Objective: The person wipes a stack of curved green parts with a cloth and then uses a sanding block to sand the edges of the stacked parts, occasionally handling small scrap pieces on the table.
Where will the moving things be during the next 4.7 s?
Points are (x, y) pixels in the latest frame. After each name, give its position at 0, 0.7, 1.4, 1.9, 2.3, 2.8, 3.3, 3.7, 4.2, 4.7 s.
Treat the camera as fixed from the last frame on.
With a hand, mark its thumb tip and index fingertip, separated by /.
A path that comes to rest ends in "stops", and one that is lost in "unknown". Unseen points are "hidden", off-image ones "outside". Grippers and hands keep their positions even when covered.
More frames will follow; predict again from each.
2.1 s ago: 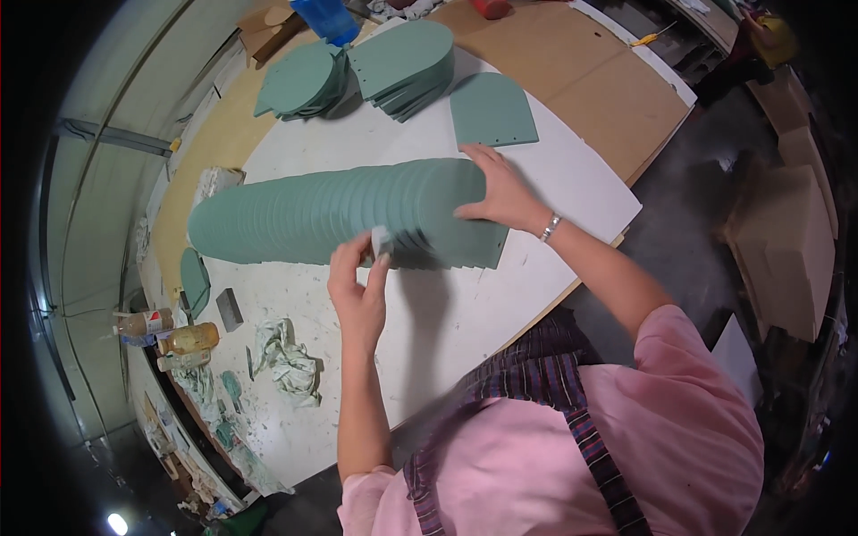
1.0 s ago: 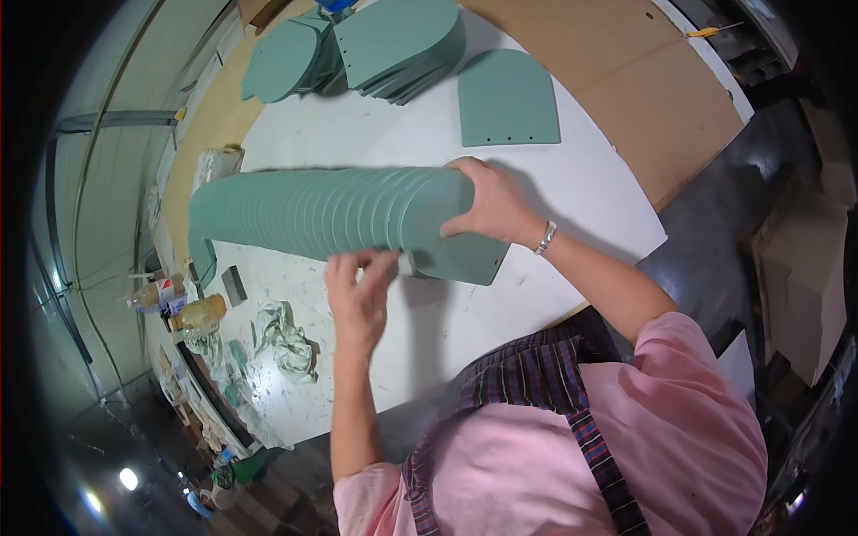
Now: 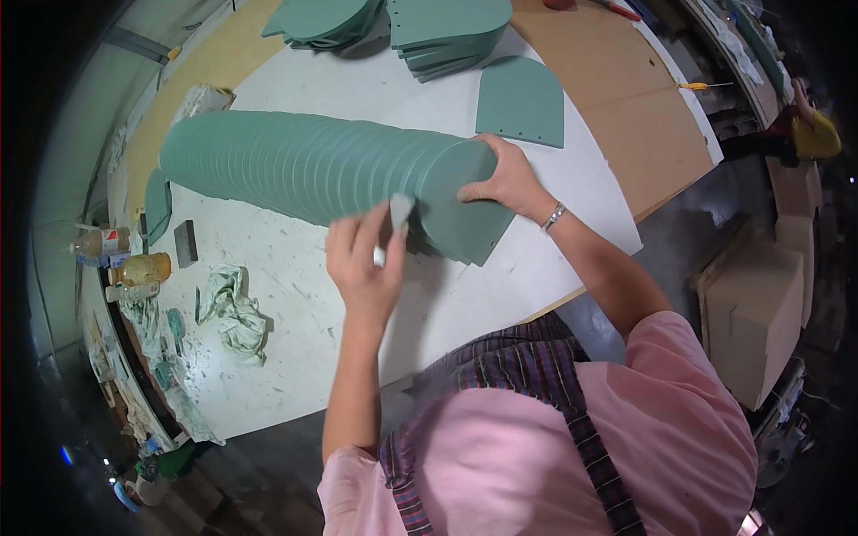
small grey sanding block: (398, 212) (372, 176) (383, 171) (351, 187) (354, 180) (360, 159) (362, 225) (334, 205) (342, 127) (351, 133)
left hand: (393, 234)/(391, 206) (355, 195)/(359, 169) (360, 184)/(372, 157) (359, 208)/(347, 183) (349, 200)/(344, 175) (350, 185)/(345, 155) (371, 240)/(353, 220) (353, 210)/(324, 194) (354, 130)/(320, 123) (362, 136)/(336, 131)

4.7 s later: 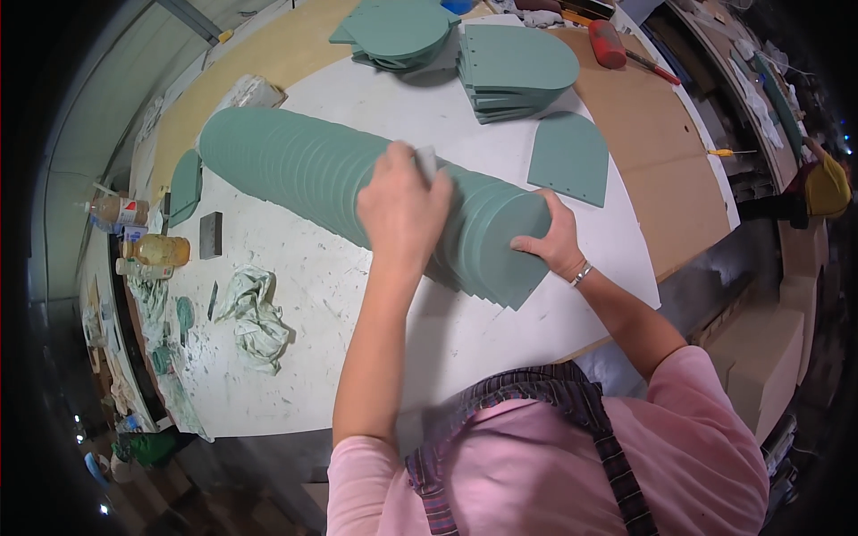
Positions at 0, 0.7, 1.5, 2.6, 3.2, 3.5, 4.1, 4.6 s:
small grey sanding block: (425, 163) (412, 169) (364, 189) (288, 174) (332, 235) (346, 234) (395, 267) (396, 230)
left hand: (435, 169)/(409, 158) (405, 184)/(406, 161) (372, 201)/(361, 184) (319, 185)/(306, 173) (355, 237)/(341, 233) (367, 236)/(353, 230) (401, 267)/(390, 257) (401, 237)/(387, 227)
right hand: (510, 242)/(528, 202) (509, 242)/(529, 203) (511, 243)/(530, 203) (515, 232)/(539, 198) (516, 225)/(541, 189) (522, 224)/(546, 190) (527, 219)/(549, 190) (525, 216)/(548, 187)

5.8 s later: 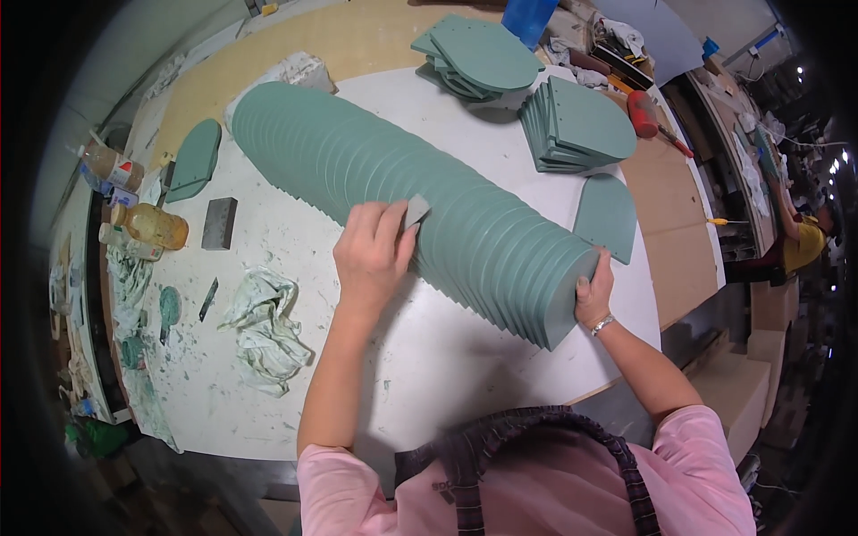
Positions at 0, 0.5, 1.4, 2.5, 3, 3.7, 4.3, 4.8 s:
small grey sanding block: (414, 212) (357, 165) (405, 146) (358, 193) (350, 180) (386, 184) (433, 179) (413, 180)
left hand: (407, 221)/(403, 203) (365, 177)/(355, 165) (399, 157)/(392, 148) (369, 199)/(355, 196) (356, 192)/(344, 180) (382, 198)/(382, 179) (409, 185)/(428, 171) (397, 181)/(414, 167)

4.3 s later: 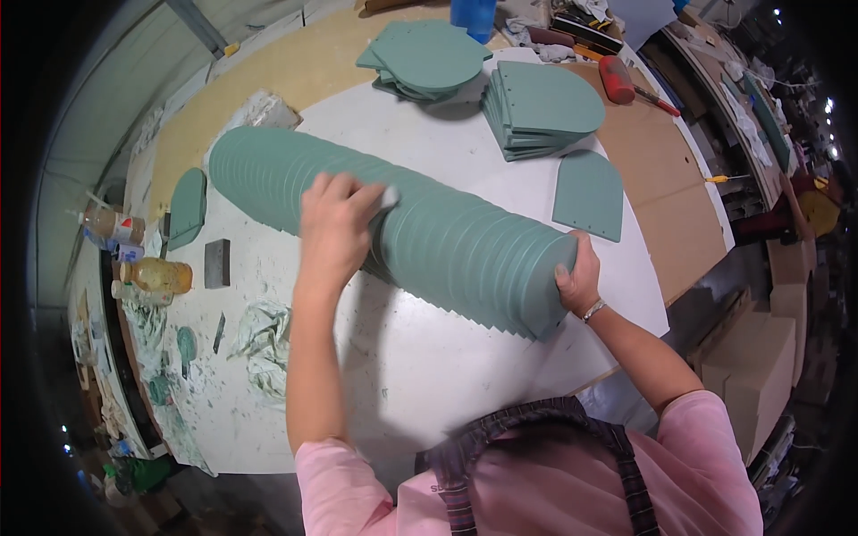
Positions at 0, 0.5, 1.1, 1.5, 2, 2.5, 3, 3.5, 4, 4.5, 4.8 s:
small grey sanding block: (387, 197) (370, 201) (429, 189) (465, 204) (433, 311) (430, 298) (454, 296) (496, 327) (489, 312) (510, 328) (514, 336)
left hand: (366, 207)/(381, 190) (354, 205)/(369, 188) (410, 201)/(421, 180) (443, 213)/(459, 190) (429, 324)/(427, 303) (445, 301)/(430, 299) (464, 294)/(449, 299) (500, 325)/(487, 327) (502, 314)/(488, 315) (522, 329)/(508, 329) (517, 338)/(502, 332)
right hand: (555, 263)/(567, 237) (554, 266)/(569, 239) (550, 265)/(564, 239) (549, 263)/(563, 238) (552, 261)/(567, 233) (558, 256)/(571, 228) (550, 257)/(561, 226) (555, 265)/(529, 224) stops

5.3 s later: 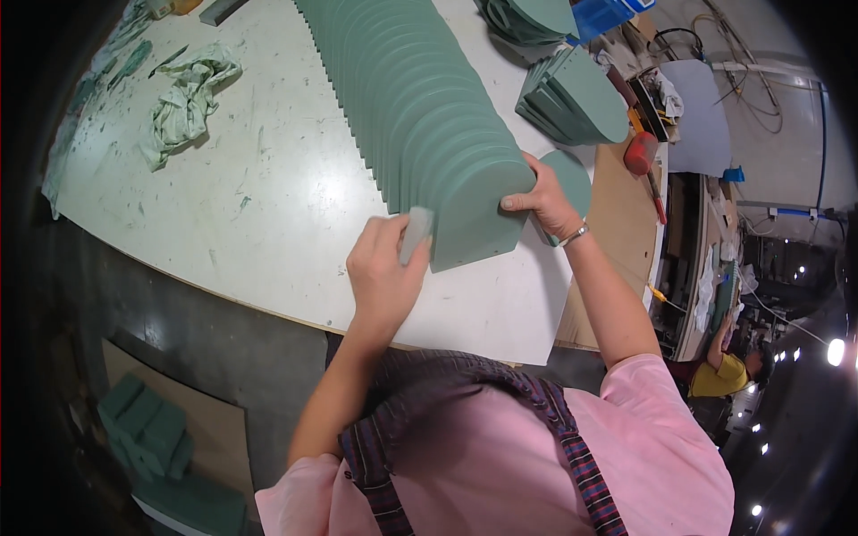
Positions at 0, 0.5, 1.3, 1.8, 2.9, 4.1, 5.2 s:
small grey sanding block: (417, 230) (428, 259) (367, 101) (359, 80) (335, 67) (340, 27) (342, 84)
left hand: (422, 244)/(410, 227) (434, 268)/(423, 252) (373, 107)/(360, 100) (365, 92)/(351, 88) (343, 74)/(333, 68) (341, 37)/(342, 22) (350, 87)/(337, 80)
right hand: (501, 207)/(497, 160) (500, 202)/(495, 156) (502, 205)/(494, 156) (501, 209)/(491, 161) (530, 189)/(525, 198) stops

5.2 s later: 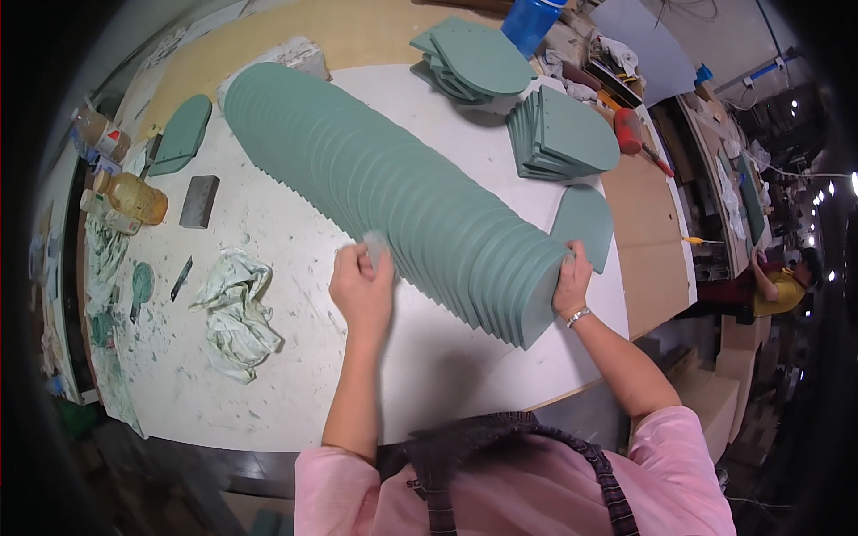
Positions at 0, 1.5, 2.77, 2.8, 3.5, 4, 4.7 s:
small grey sanding block: (375, 248) (454, 190) (418, 271) (416, 262) (394, 257) (317, 190) (354, 138)
left hand: (384, 247)/(369, 246) (449, 204)/(441, 186) (431, 279)/(418, 282) (429, 264)/(415, 267) (406, 261)/(394, 268) (327, 194)/(314, 185) (344, 153)/(347, 135)

